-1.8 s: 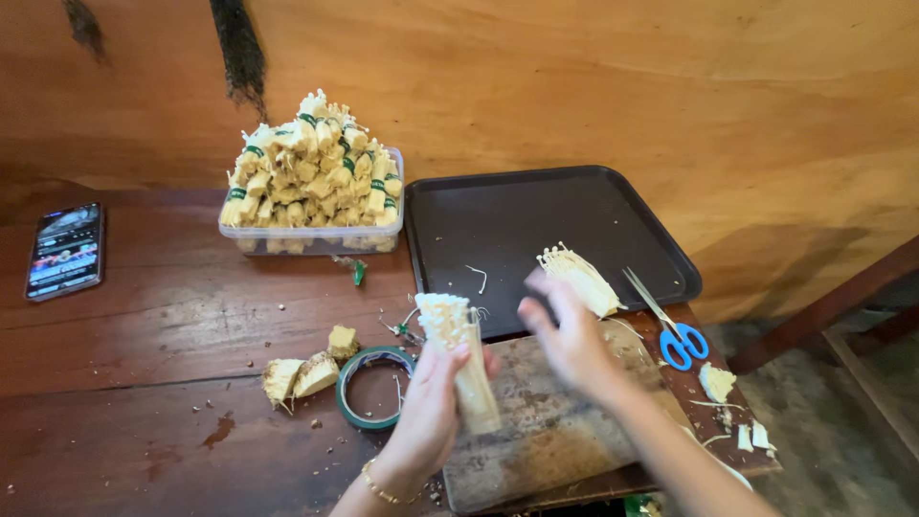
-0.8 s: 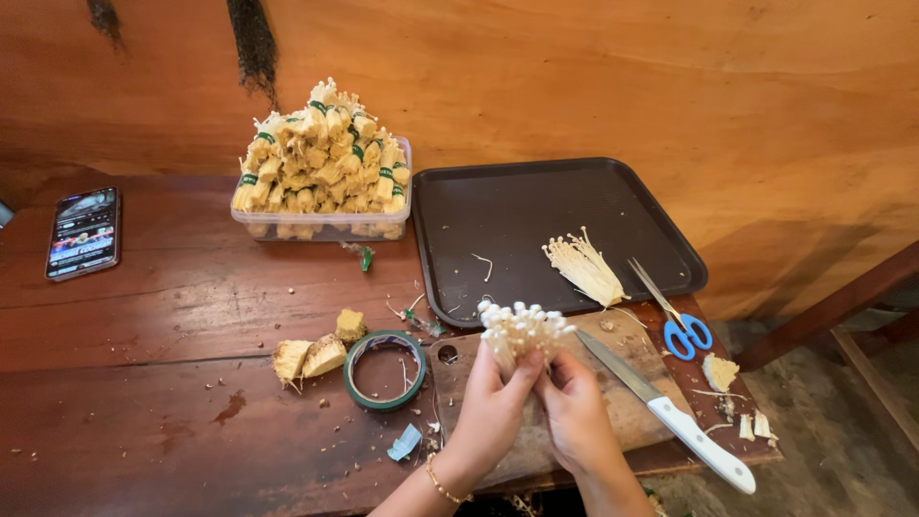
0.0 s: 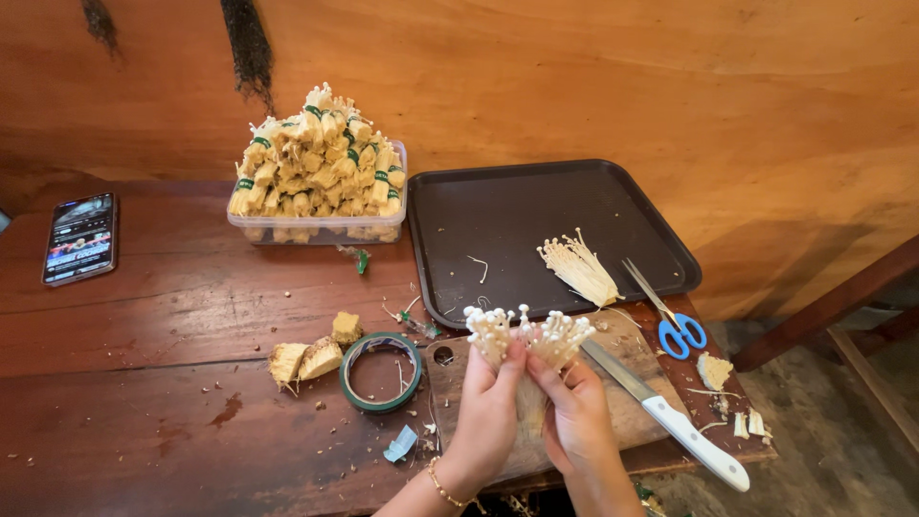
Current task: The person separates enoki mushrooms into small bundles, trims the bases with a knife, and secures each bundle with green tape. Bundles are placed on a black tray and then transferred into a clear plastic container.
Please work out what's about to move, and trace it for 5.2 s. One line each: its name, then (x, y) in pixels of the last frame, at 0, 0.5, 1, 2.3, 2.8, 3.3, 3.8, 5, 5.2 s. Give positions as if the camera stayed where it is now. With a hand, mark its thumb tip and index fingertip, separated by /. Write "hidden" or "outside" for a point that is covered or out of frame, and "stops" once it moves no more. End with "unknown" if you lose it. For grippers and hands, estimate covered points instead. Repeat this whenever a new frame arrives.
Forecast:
enoki mushroom bundle: (491, 342) (474, 350) (486, 346) (464, 362) (392, 345) (414, 293) (453, 286) (464, 290) (464, 290)
enoki mushroom bundle: (557, 345) (551, 352) (545, 354) (570, 358) (513, 277) stops
enoki mushroom bundle: (579, 270) (579, 270) (579, 270) (579, 270) (579, 270) (579, 270) (579, 270) (602, 235) (581, 283)
left hand: (514, 347)/(523, 332) (497, 354)/(506, 351) (502, 347)/(510, 341) (458, 335)/(468, 348) (383, 301)/(390, 303) (440, 280)/(440, 269) (406, 292)/(379, 259) (437, 355)/(429, 325) (546, 336)/(525, 305)
right hand: (539, 362)/(533, 343) (528, 366)/(530, 346) (529, 370)/(526, 349) (568, 341)/(557, 355) (500, 280)/(522, 245) (444, 333)/(444, 301) (450, 312)/(484, 281) (592, 253)/(582, 243) (558, 321)/(576, 293)

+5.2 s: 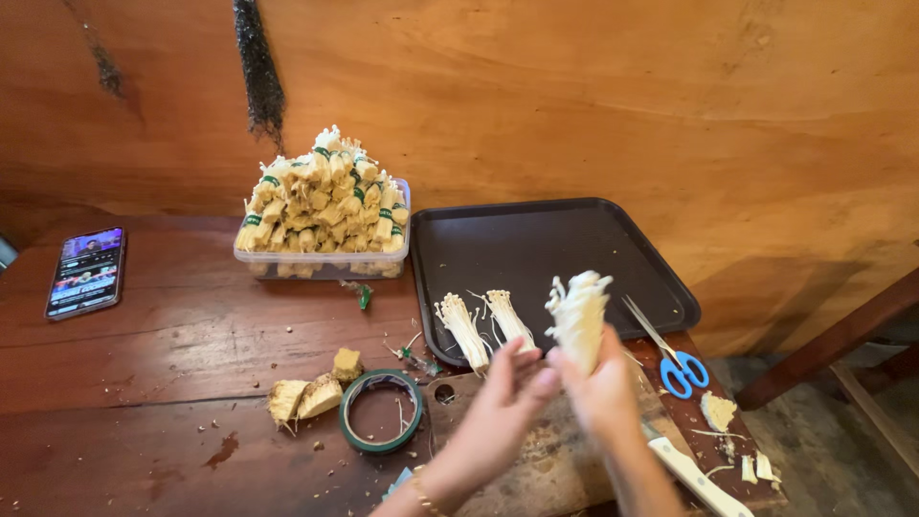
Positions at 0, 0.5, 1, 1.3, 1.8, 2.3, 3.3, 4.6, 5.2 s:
enoki mushroom bundle: (579, 322) (534, 373) (558, 369) (560, 368) (570, 378) (574, 366) (530, 372) (501, 385) (411, 383)
enoki mushroom bundle: hidden hidden hidden hidden hidden (632, 404) (611, 403) (628, 427) (557, 306)
left hand: (545, 374)/(525, 343) (525, 381)/(524, 358) (547, 383)/(553, 356) (554, 389)/(546, 351) (572, 396)/(556, 363) (582, 387)/(586, 379) (546, 378)/(557, 373) (499, 361)/(506, 361) (431, 365)/(430, 381)
right hand: (557, 359)/(574, 330) (539, 405)/(531, 382) (555, 395)/(567, 371) (571, 394)/(558, 371) (587, 403)/(574, 374) (596, 401)/(589, 381) (583, 401)/(589, 379) (629, 409)/(651, 404) (544, 312)/(557, 281)

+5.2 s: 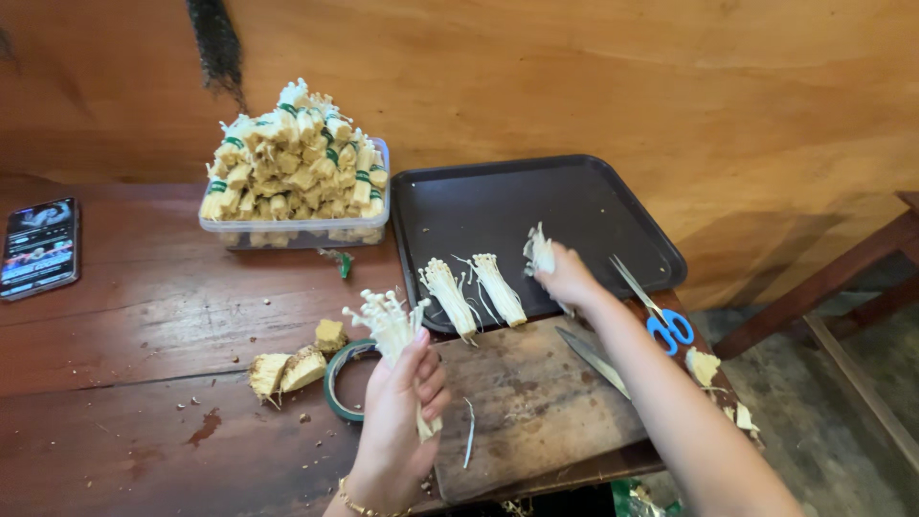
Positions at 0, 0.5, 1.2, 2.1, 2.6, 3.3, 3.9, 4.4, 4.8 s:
enoki mushroom bundle: (401, 352) (394, 346) (490, 350) (578, 262) (595, 268) stops
enoki mushroom bundle: (546, 264) (537, 272) (551, 282) stops
green tape roll: (363, 381) (363, 381) (363, 381) (366, 386) (432, 372) (579, 424) (564, 426) (544, 479) (558, 444)
left hand: (420, 331)/(419, 347) (417, 332)/(414, 356) (499, 329)/(489, 306) (377, 449)/(375, 403) (416, 434)/(427, 407) (544, 482)/(528, 388) (537, 427)/(527, 383) (457, 433)/(517, 474) (524, 429)/(533, 426)
right hand: (533, 271)/(546, 239) (527, 283)/(556, 241) (498, 381)/(483, 364) (582, 276)/(589, 235) (546, 419)/(542, 348) (605, 412)/(659, 361) (594, 441)/(602, 378) (565, 479)/(565, 429) (592, 448)/(599, 387)

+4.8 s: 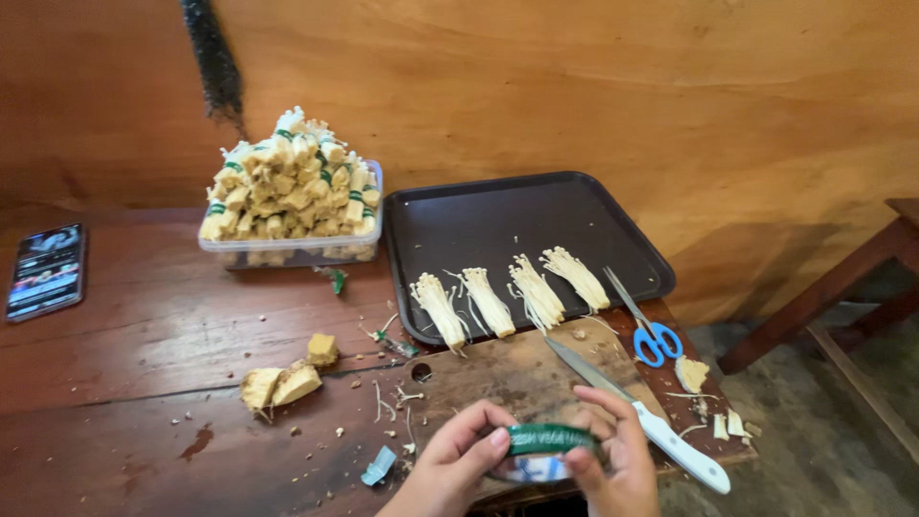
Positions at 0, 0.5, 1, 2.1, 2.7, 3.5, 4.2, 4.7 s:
green tape roll: (543, 451) (600, 422) (573, 459) (583, 457) (561, 419) (585, 419) (553, 466) (602, 440)
left hand: (506, 434)/(516, 433) (585, 482)/(597, 432) (550, 440)/(571, 404) (555, 467)/(578, 428) (533, 451)/(508, 414) (550, 467)/(540, 410) (566, 467)/(532, 422) (572, 468)/(554, 400)
right hand: (573, 453)/(582, 394) (640, 405)/(604, 416) (636, 419)/(598, 410) (625, 399)/(611, 424) (629, 380)/(608, 356) (648, 374)/(600, 382) (609, 455)/(588, 470) (651, 382)/(642, 434)

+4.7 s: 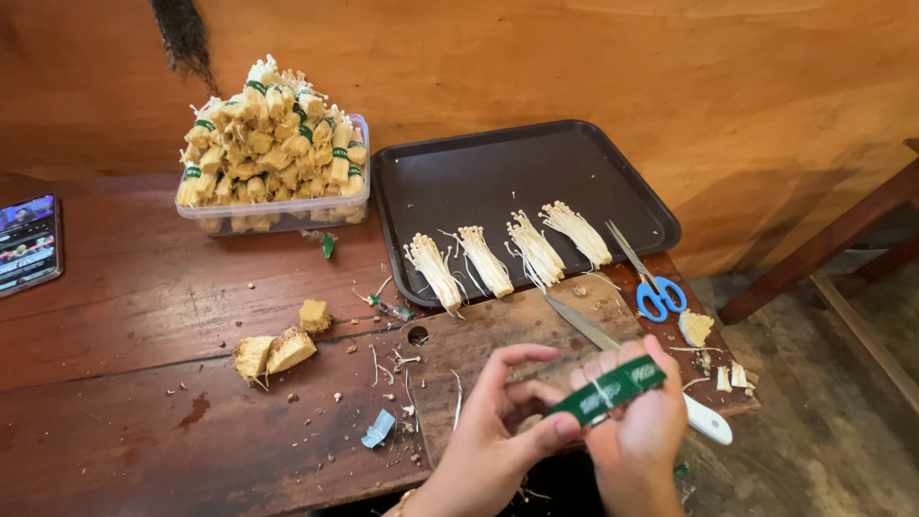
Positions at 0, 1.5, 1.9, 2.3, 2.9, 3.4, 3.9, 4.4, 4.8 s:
green tape roll: (603, 393) (558, 399) (566, 415) (558, 418) (553, 426) (554, 414) (556, 412) (561, 422) (563, 421)
left hand: (573, 422)/(554, 355) (549, 365)/(547, 385) (561, 352)/(539, 371) (550, 343)/(534, 368) (545, 346)/(528, 374) (542, 338)/(527, 358) (547, 338)/(534, 359) (556, 342)/(543, 371) (544, 334)/(540, 365)
right hand: (653, 334)/(643, 386) (577, 411)/(575, 374) (591, 439)/(616, 411) (579, 430)/(614, 425) (571, 428)/(608, 433) (561, 421)/(596, 408) (569, 428)/(602, 425) (570, 426)/(604, 421) (582, 433)/(618, 385)

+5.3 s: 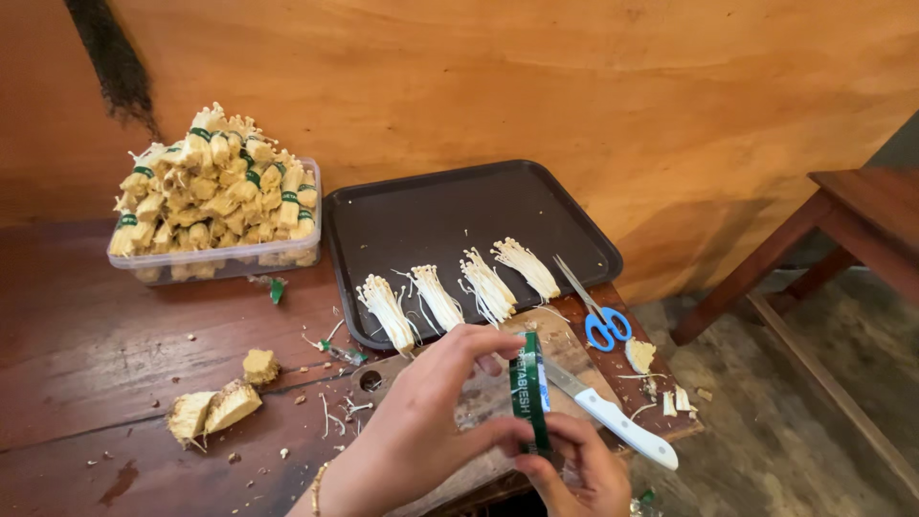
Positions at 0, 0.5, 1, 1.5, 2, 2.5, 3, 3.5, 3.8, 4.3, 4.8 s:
green tape roll: (531, 393) (541, 410) (539, 453) (552, 439) (546, 466) (530, 427) (519, 444) (540, 463) (564, 487) outside outside
left hand: (523, 436)/(512, 349) (511, 413)/(498, 397) (504, 435)/(485, 424) (518, 449)/(505, 412) (500, 490)/(488, 463) (488, 485)/(480, 471) (474, 447)/(477, 438) (510, 431)/(517, 415) (540, 432)/(533, 399) (557, 453)/(546, 427) (572, 465)/(590, 442)
right hand: (526, 459)/(539, 422) (524, 462)/(543, 428) (509, 496)/(531, 456) (523, 496)/(547, 448) outside/(517, 475) (510, 479)/(530, 447) (509, 478)/(526, 455) (538, 500)/(545, 454) outside/(571, 500) outside outside

